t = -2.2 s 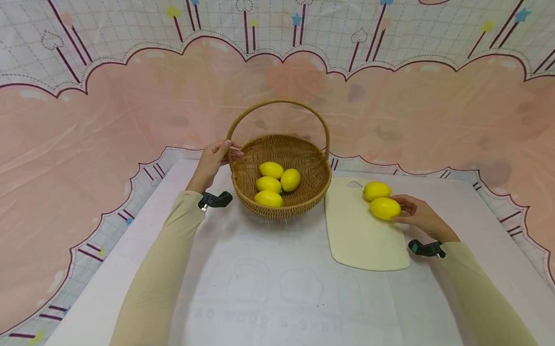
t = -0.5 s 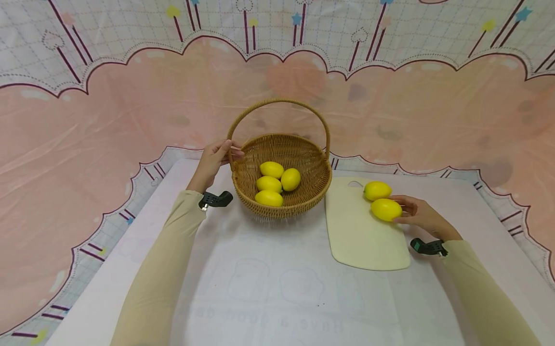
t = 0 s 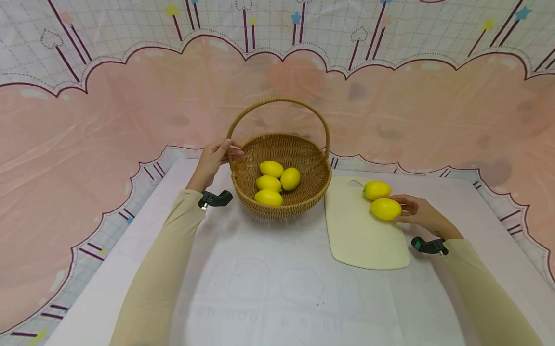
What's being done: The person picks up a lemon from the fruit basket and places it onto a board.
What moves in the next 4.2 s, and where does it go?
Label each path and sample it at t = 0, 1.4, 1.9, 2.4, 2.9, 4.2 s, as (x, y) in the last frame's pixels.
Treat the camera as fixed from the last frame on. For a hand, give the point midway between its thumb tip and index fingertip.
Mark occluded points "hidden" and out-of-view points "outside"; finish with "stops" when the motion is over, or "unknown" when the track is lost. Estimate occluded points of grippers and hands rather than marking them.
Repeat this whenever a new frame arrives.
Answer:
right hand: (384, 208) (384, 210) (385, 209) (387, 207) (392, 188) (300, 163)

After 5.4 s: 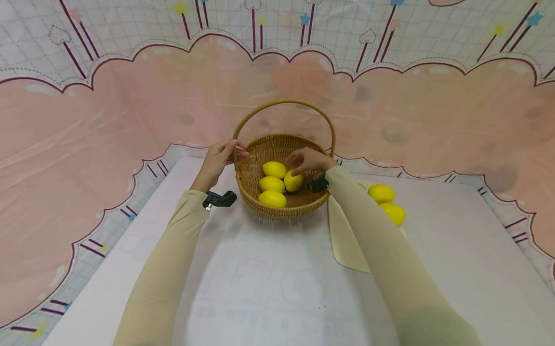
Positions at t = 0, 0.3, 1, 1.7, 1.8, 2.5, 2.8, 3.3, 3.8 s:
yellow lemon: (293, 181) (293, 181) (294, 183) (295, 185) (295, 185) (295, 189) (295, 190) (296, 191) (296, 187)
right hand: (283, 168) (286, 170) (288, 176) (289, 179) (289, 180) (289, 185) stops

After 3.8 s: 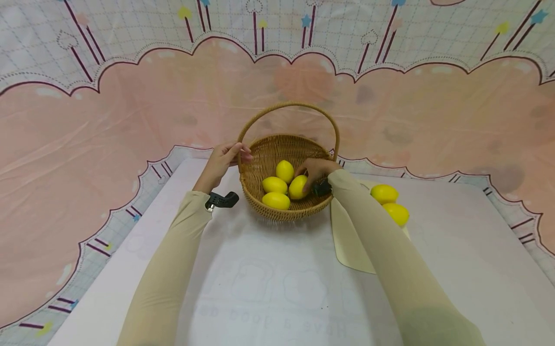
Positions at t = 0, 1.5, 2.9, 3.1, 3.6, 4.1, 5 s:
yellow lemon: (298, 187) (296, 183) (291, 168) (293, 166) (299, 167) (312, 168) (350, 181)
right hand: (292, 186) (290, 181) (286, 166) (287, 165) (294, 166) (308, 167) (345, 180)

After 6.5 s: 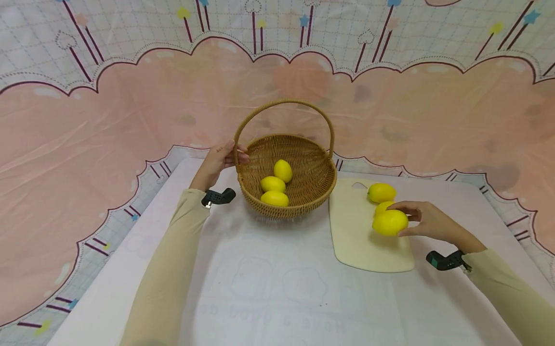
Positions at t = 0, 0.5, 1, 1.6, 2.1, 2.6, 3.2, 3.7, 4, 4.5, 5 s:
yellow lemon: (390, 223) (376, 211) (356, 191) (348, 180) (345, 183) (346, 184) (347, 187) stops
right hand: (385, 220) (371, 209) (352, 191) (341, 180) (338, 182) (341, 182) (342, 184) (343, 184) (343, 184) (350, 173) (343, 162)

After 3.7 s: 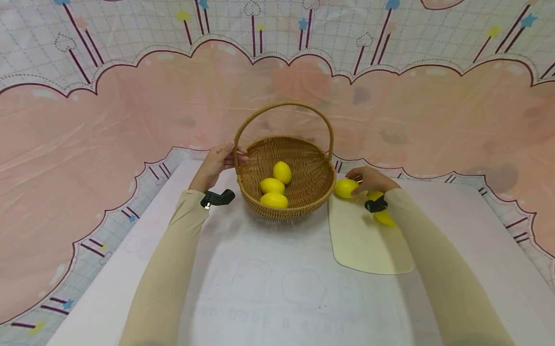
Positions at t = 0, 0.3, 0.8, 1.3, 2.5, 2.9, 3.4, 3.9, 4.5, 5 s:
right hand: (342, 186) (343, 186) (350, 175) (342, 163) (271, 181) (266, 189) (267, 196) (270, 199) stops

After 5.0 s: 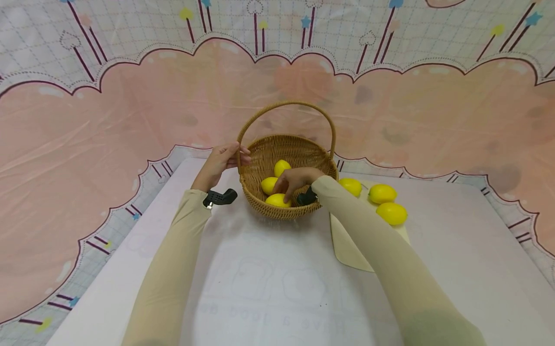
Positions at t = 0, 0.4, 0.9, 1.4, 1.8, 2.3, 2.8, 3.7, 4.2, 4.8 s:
yellow lemon: (278, 201) (278, 201) (278, 201) (277, 200) (277, 198) (277, 199) (278, 198) (278, 197) (277, 194) (276, 182)
right hand: (272, 198) (273, 200) (273, 201) (273, 200) (270, 196) (272, 199) (273, 197) (272, 197) (271, 191) (273, 178)

